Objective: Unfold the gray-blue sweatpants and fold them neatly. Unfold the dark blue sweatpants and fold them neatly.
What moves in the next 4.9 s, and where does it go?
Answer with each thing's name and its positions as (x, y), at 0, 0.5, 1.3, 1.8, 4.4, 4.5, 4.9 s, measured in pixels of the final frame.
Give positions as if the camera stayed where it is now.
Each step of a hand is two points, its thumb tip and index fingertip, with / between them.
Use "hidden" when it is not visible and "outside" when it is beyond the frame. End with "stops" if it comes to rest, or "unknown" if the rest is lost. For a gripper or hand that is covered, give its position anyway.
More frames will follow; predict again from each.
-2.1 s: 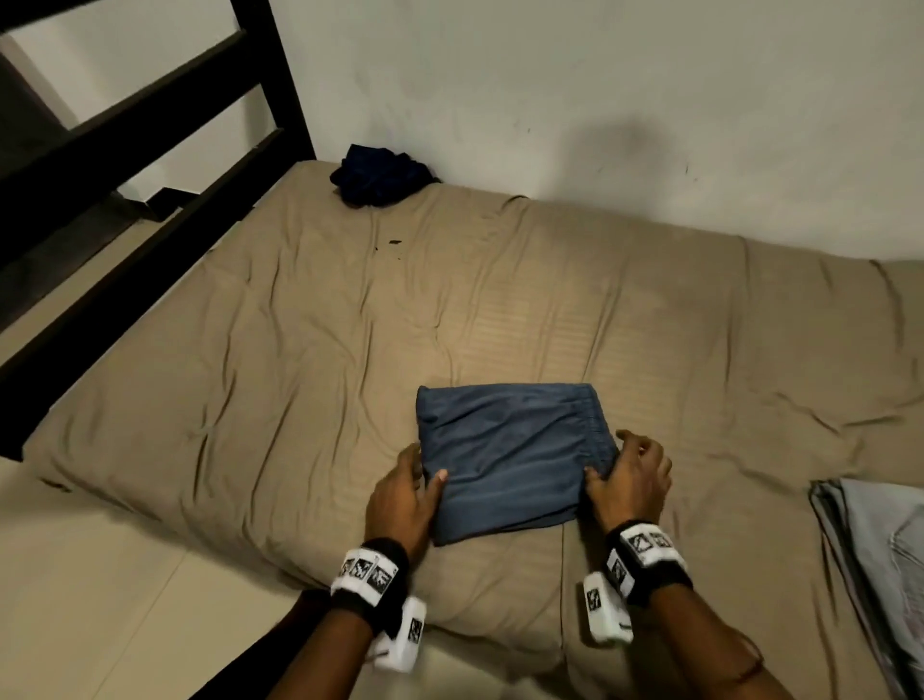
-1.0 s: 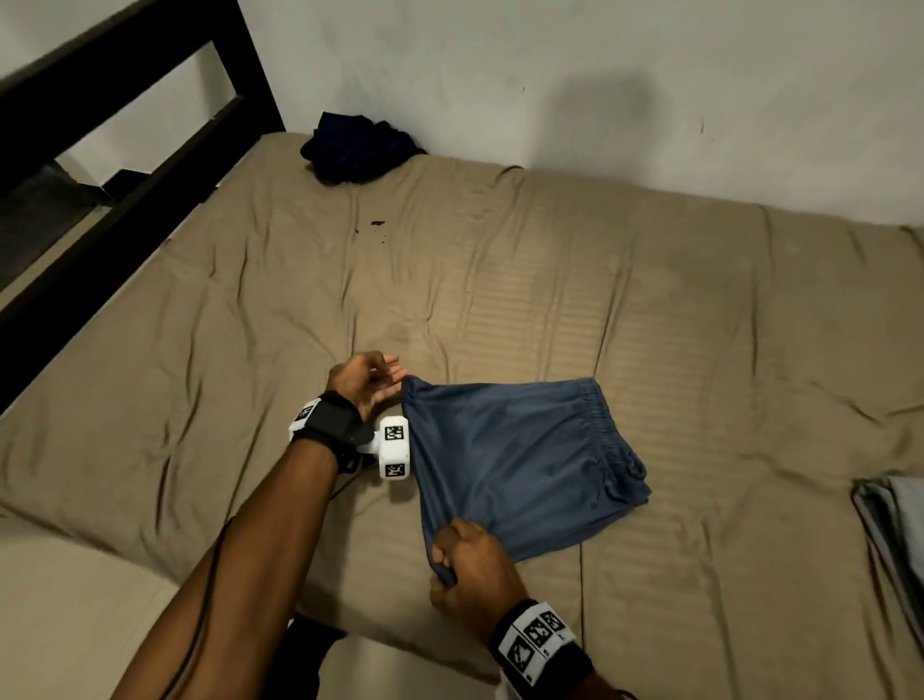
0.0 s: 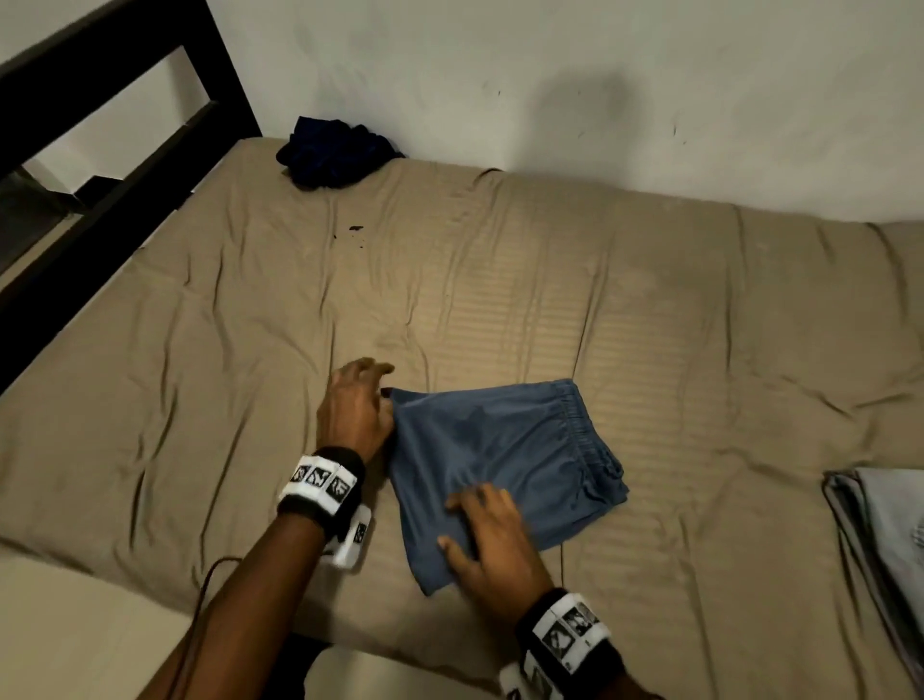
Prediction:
gray-blue sweatpants: (498, 465) (491, 476) (589, 538) outside hidden hidden outside
dark blue sweatpants: (335, 153) (335, 153) (335, 153) hidden hidden hidden (500, 532)
left hand: (386, 394)/(388, 370) (478, 524)/(385, 451) (551, 550)/(532, 504) outside unknown
right hand: (438, 537)/(444, 502) (571, 447)/(606, 421) (690, 519)/(670, 500) outside unknown

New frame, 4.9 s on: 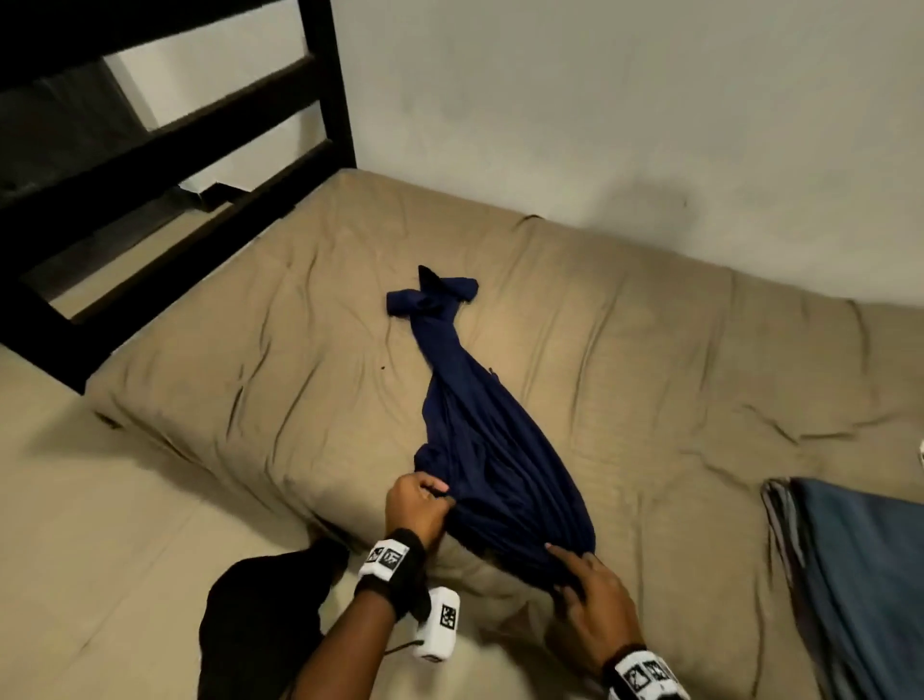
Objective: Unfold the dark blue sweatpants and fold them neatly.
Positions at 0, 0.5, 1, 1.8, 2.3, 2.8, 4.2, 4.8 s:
dark blue sweatpants: (494, 462) (479, 509) (515, 527) (546, 520) (560, 531) (564, 540) outside outside
left hand: (452, 505)/(447, 499) (400, 503)/(389, 513) (446, 505)/(451, 458) (493, 581)/(441, 580) (517, 547)/(481, 582) (530, 490)/(539, 477) unknown
right hand: (561, 589)/(535, 542) (561, 497)/(577, 499) (641, 500)/(649, 501) (588, 581)/(588, 517) (529, 563)/(553, 600) (549, 616)/(551, 596) unknown

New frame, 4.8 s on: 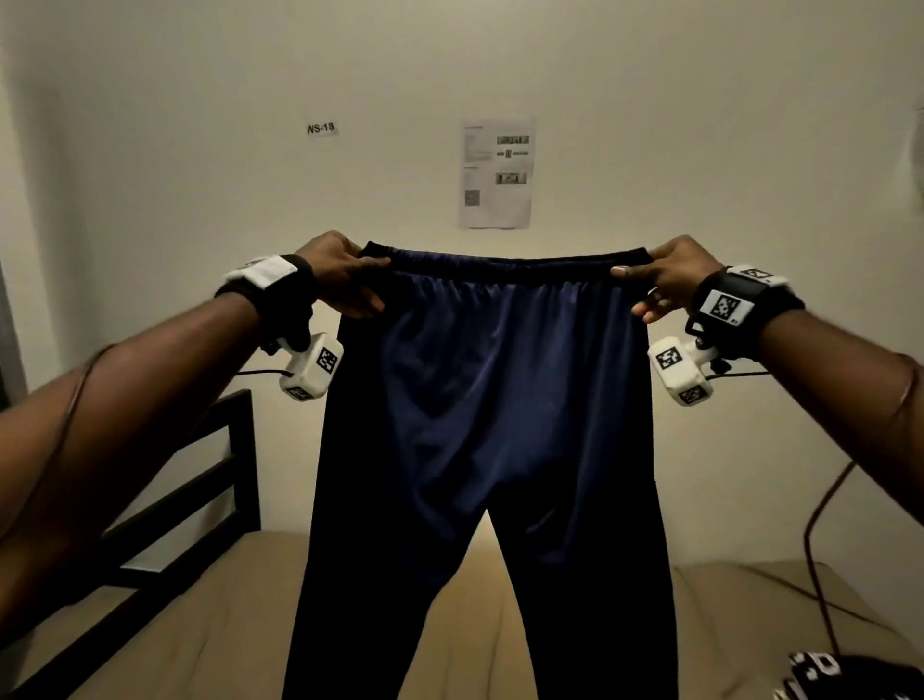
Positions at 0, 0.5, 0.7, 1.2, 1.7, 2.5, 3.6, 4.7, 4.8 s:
dark blue sweatpants: (494, 426) (548, 365) (560, 356) (417, 624) outside outside outside outside outside
left hand: (388, 260)/(380, 281) (464, 285)/(465, 292) (465, 285)/(472, 288) (263, 557)/(273, 574) outside outside outside outside outside
right hand: (614, 277)/(622, 280) (668, 279)/(662, 280) (669, 262)/(672, 264) outside/(399, 694) outside outside (371, 660)/(365, 647) outside outside

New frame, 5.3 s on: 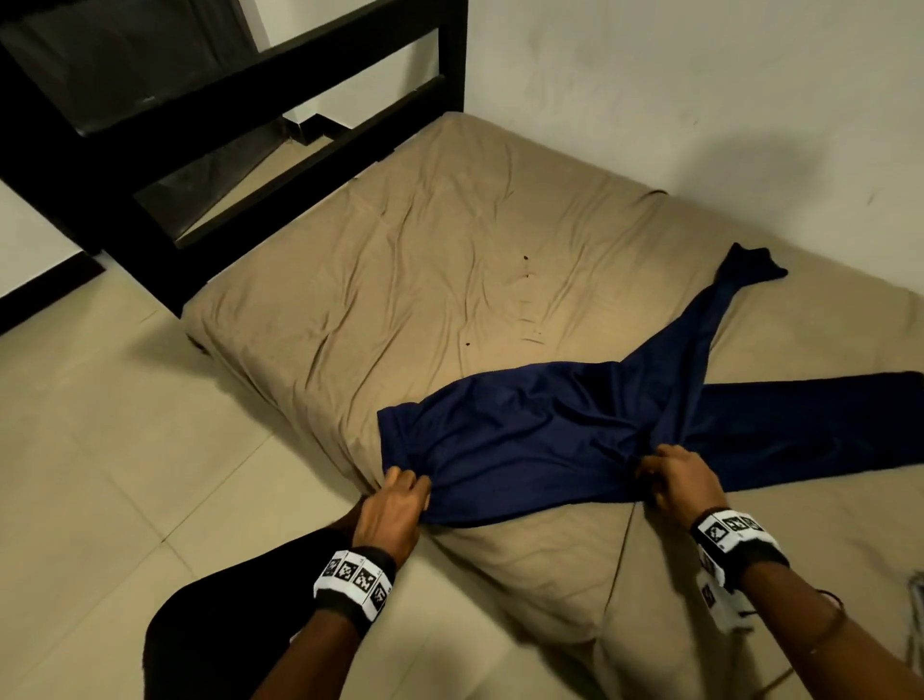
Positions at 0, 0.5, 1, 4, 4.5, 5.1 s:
dark blue sweatpants: (577, 436) (572, 432) (550, 408) (544, 428) (547, 427) (564, 410)
left hand: (406, 546)/(419, 516) (399, 447)/(390, 474) (339, 377)/(329, 395) unknown
right hand: (667, 501)/(648, 485) (507, 533)/(495, 483) (451, 468)/(439, 433) outside (900, 449)/(905, 438) (780, 473)/(793, 443)

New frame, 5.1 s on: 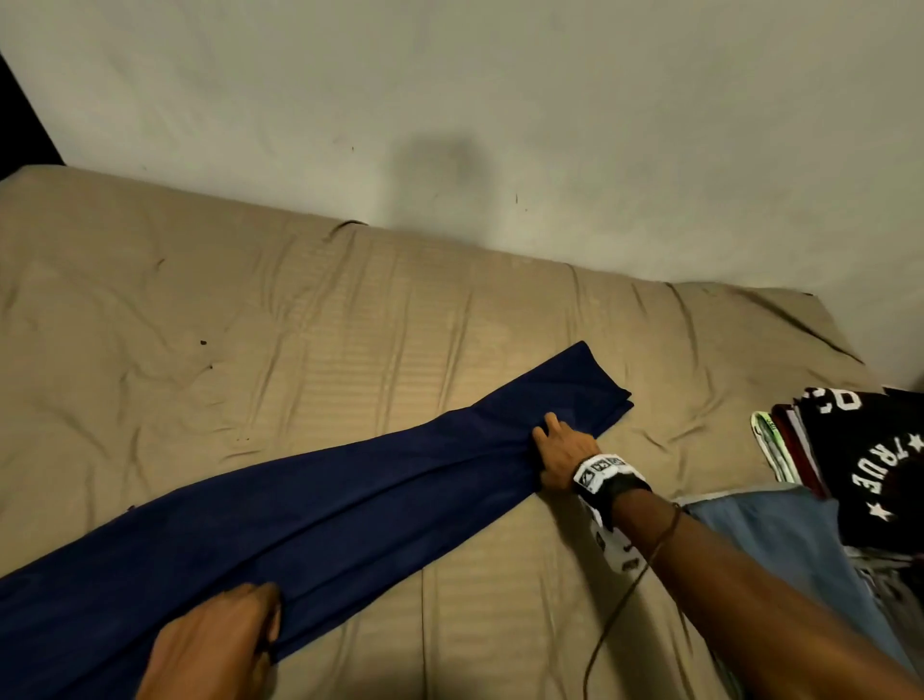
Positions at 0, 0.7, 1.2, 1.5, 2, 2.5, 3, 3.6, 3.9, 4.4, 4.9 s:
dark blue sweatpants: (303, 534) (311, 539) (336, 530) (341, 526) (338, 528) (286, 548) (174, 600) (162, 613) (189, 598) (200, 607) (199, 600)
left hand: (297, 619)/(284, 618) (310, 618)/(288, 581) (322, 625)/(252, 499) (358, 617)/(298, 498) (326, 602)/(296, 496) (317, 581)/(276, 515) (275, 546)/(273, 534) (263, 612)/(201, 522) (270, 649)/(308, 585) outside outside
right hand: (541, 472)/(540, 437) (472, 469)/(488, 416) (584, 399)/(639, 387) (525, 422)/(552, 377) (578, 395)/(602, 399) (527, 376)/(531, 371) (384, 595)/(406, 509) (417, 517)/(431, 465) (384, 538)/(427, 451) (346, 553)/(394, 448) outside/(239, 590)

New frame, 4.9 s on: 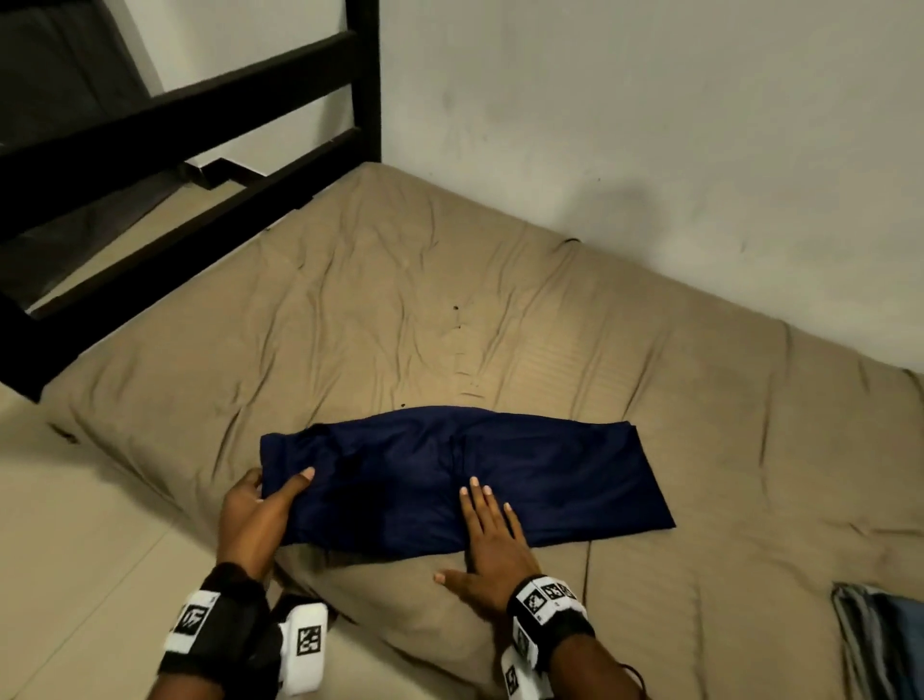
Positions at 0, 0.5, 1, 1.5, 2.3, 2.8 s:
dark blue sweatpants: (455, 476) (606, 447) (576, 470) (576, 470) (562, 479) (559, 479)
left hand: (311, 475)/(299, 475) (636, 463)/(596, 428) (511, 544)/(509, 521) (502, 427)/(485, 408) (470, 422)/(471, 412) (460, 417)/(459, 418)
right hand: (434, 571)/(468, 485) (614, 492)/(627, 473) (624, 512)/(631, 499) (452, 576)/(482, 532) (477, 594)/(499, 546) (482, 625)/(496, 594)

